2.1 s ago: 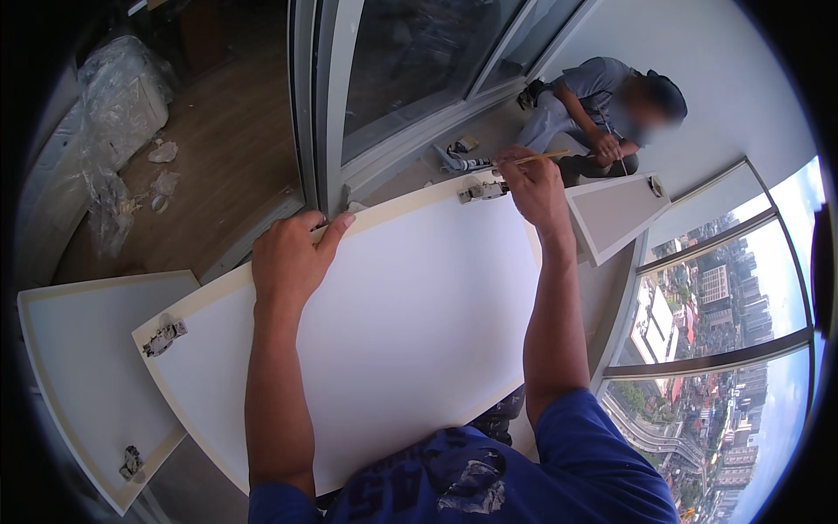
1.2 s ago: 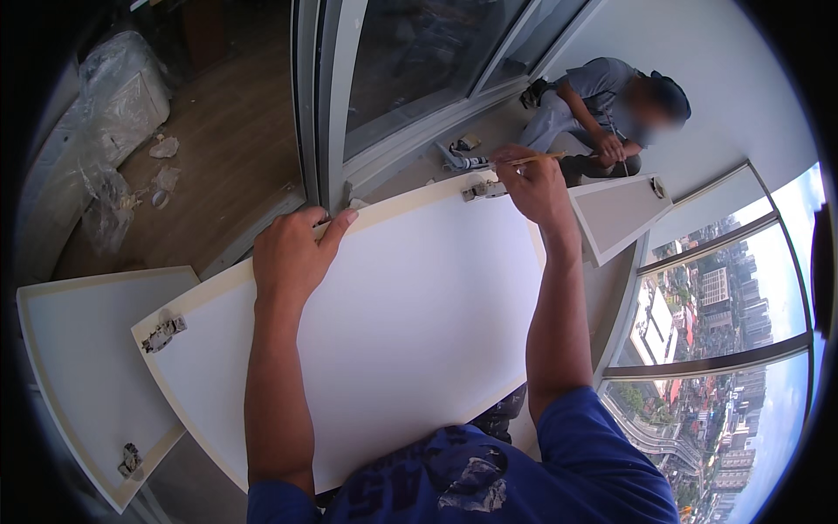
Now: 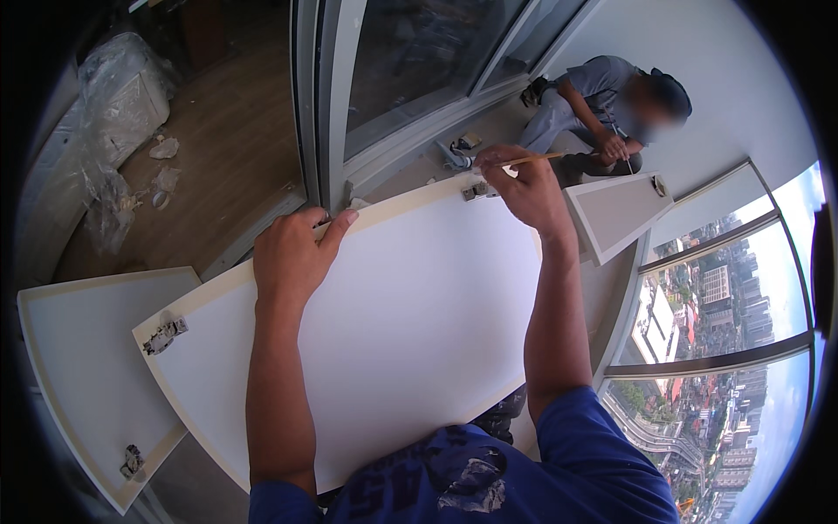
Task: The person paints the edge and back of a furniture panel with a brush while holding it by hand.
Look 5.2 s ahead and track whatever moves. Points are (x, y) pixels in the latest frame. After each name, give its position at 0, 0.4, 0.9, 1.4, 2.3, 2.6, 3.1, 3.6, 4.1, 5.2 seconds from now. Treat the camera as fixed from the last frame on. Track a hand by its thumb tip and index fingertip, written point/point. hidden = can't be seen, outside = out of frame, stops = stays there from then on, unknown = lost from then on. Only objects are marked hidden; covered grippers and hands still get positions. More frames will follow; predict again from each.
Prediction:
thin wooden paintbrush: (516, 161) (516, 159) (515, 158) (520, 158) (529, 155) (533, 155) (549, 156) (576, 149) (567, 158) (574, 163)
white hinged cabinet door panel: (377, 327) (378, 328) (379, 327) (381, 326) (382, 324) (383, 324) (384, 323) (391, 312) (416, 304) (416, 306)
left hand: (352, 214)/(321, 226) (352, 214)/(321, 228) (352, 215)/(321, 225) (349, 214)/(321, 228) (352, 215)/(321, 229) (353, 216)/(322, 231) (352, 215)/(320, 233) (332, 217)/(301, 237) (407, 202)/(402, 160) (443, 218)/(458, 171)
right hand: (491, 169)/(478, 162) (493, 166)/(479, 158) (490, 165)/(477, 159) (503, 164)/(493, 157) (513, 159)/(503, 153) (516, 160)/(505, 154) (534, 153)/(526, 146) (577, 132)/(569, 126) (569, 142)/(562, 135) (575, 148)/(567, 141)

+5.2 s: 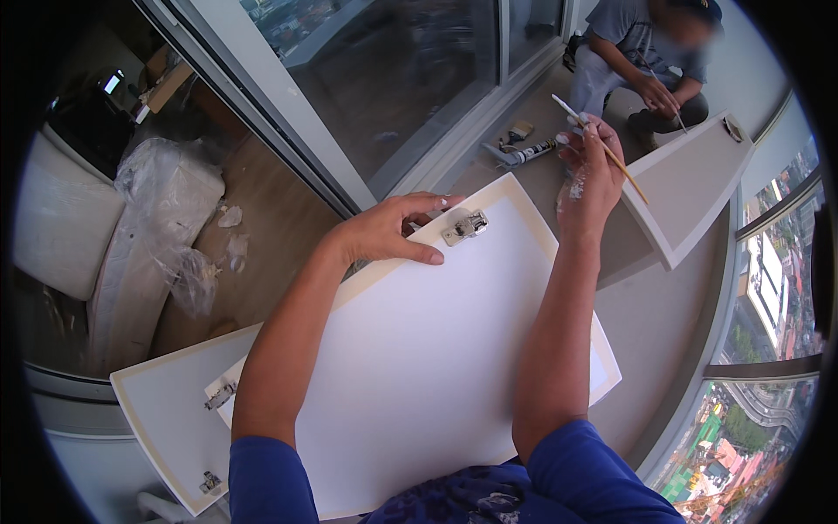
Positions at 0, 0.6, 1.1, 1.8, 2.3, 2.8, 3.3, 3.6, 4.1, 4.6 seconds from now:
thin wooden paintbrush: (598, 145) (599, 147) (628, 112) (631, 385) (621, 383) (612, 381) (604, 380) (609, 401) (626, 398) (693, 277)
white hinged cabinet door panel: (427, 363) (422, 364) (422, 363) (426, 360) (417, 356) (409, 360) (425, 352) (427, 355) (423, 371) (401, 382)
left hand: (443, 266)/(461, 199) (390, 281)/(364, 233) (308, 306)/(281, 275) (301, 300)/(275, 277) (296, 296)/(273, 274) (285, 306)/(262, 284) (298, 295)/(275, 273) (304, 291)/(279, 268) (325, 307)/(294, 280) (335, 313)/(301, 283)
right hand: (592, 125)/(580, 117) (589, 125)/(580, 118) (612, 86)/(579, 57) (625, 382)/(627, 379) (580, 355)/(576, 355) (563, 344)/(563, 347) (603, 374)/(600, 369) (605, 400)/(604, 392) (633, 395)/(628, 393) (687, 275)/(688, 259)

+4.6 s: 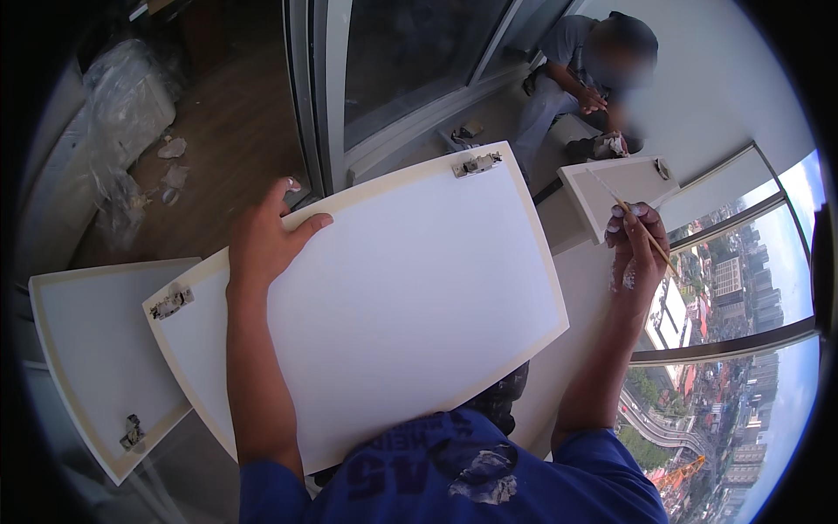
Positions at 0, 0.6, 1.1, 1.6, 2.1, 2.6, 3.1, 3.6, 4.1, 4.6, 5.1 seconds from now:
thin wooden paintbrush: (634, 220) (481, 166) (489, 178) (486, 184) (477, 188) (483, 183) stops
white hinged cabinet door panel: (377, 301) (349, 306) (352, 303) (358, 300) stops
right hand: (630, 218)/(630, 209) (463, 160)/(464, 156) (470, 168)/(469, 166) (466, 174)/(465, 169) (454, 179)/(457, 172) (464, 175)/(465, 168) (460, 176)/(461, 170) (463, 176)/(464, 168) (466, 172)/(468, 165) stops

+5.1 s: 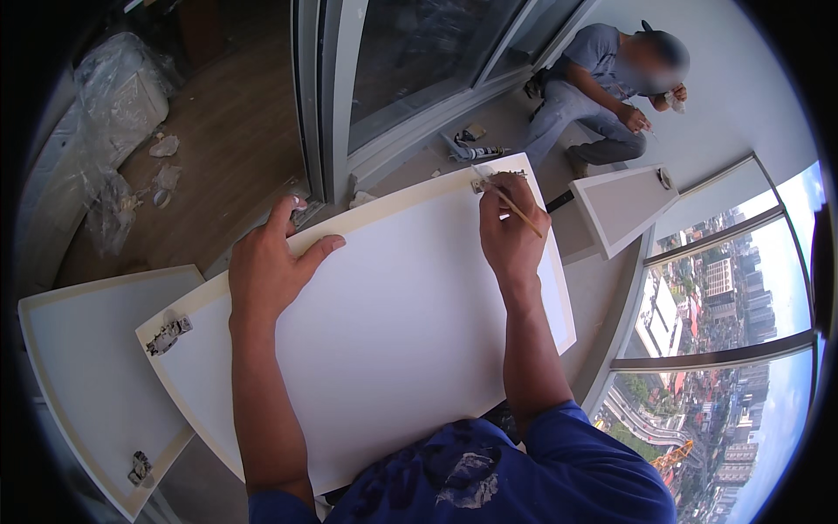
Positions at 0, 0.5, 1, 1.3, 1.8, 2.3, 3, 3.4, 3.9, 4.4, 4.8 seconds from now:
thin wooden paintbrush: (507, 200) (493, 209) (501, 205) (496, 204) (481, 213) (494, 203) (502, 202) (499, 205) (500, 204) (500, 204) (474, 218)
right hand: (491, 186)/(493, 182) (475, 198)/(476, 191) (483, 193)/(483, 188) (477, 195)/(478, 189) (460, 203)/(461, 197) (475, 195)/(476, 188) (485, 191)/(487, 186) (481, 194)/(483, 188) (486, 193)/(488, 186) (482, 194)/(483, 187) (455, 207)/(456, 201)

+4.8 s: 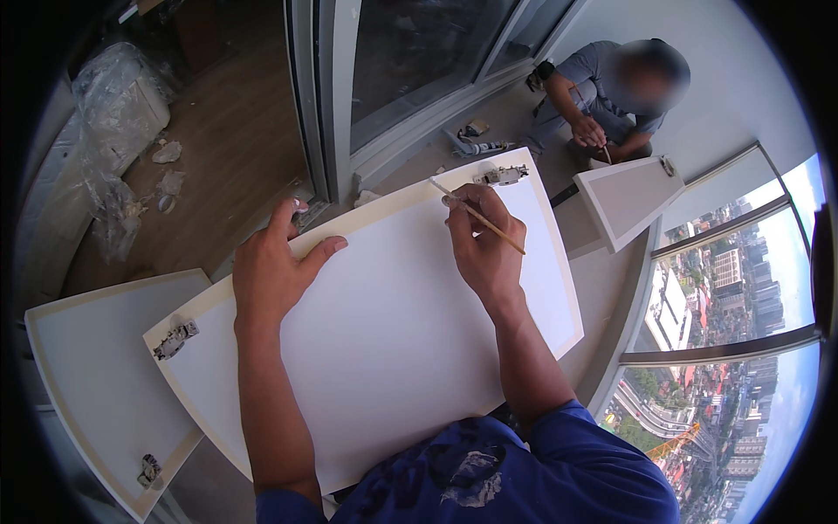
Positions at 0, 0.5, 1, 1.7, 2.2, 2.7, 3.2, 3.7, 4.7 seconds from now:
thin wooden paintbrush: (477, 215) (493, 265) (491, 267) (485, 268) (484, 268) (495, 262) (499, 265) (490, 270) (569, 284)
white hinged cabinet door panel: (384, 322) (384, 315) (383, 313) (381, 316) (378, 315) (372, 309) stops
left hand: (337, 244)/(297, 207) (343, 235)/(305, 181) (453, 205)/(467, 132) (440, 209)/(453, 138) (412, 218)/(420, 148) (390, 219)/(383, 164) (491, 340)/(485, 305) (476, 350)/(468, 331) (238, 221)/(231, 238)
right hand: (457, 204)/(458, 198) (487, 264)/(480, 246) (481, 270)/(481, 250) (472, 271)/(473, 250) (473, 268)/(472, 248) (484, 264)/(485, 242) (484, 287)/(491, 245) (476, 297)/(483, 252) (562, 295)/(563, 262)

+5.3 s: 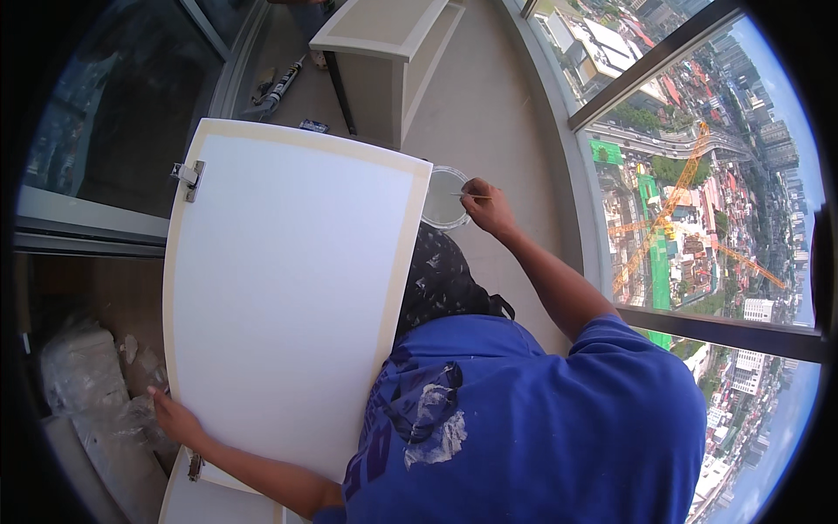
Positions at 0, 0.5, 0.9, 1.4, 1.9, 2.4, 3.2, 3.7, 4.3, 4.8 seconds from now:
thin wooden paintbrush: (473, 195) hidden hidden hidden (470, 189) (487, 188) (207, 228) (204, 254) (205, 257) (203, 274)
white hinged cabinet door panel: (284, 304) (289, 307) (292, 307) (294, 304) (291, 301) (304, 291) (310, 301) stops
left hand: (150, 386)/(158, 390) (151, 395)/(161, 397) (152, 395)/(164, 397) (151, 390)/(158, 395) (153, 392)/(161, 394) (156, 386)/(168, 389) (159, 382)/(179, 385) (163, 379)/(183, 385) stops
right hand: (465, 196)/(465, 193) (437, 193)/(438, 193) (436, 190)/(439, 190) (436, 191)/(439, 193) (464, 179)/(462, 182) (491, 173)/(492, 177) (193, 236)/(189, 232) (194, 265)/(189, 258) (194, 268)/(188, 262) (192, 282)/(185, 276)

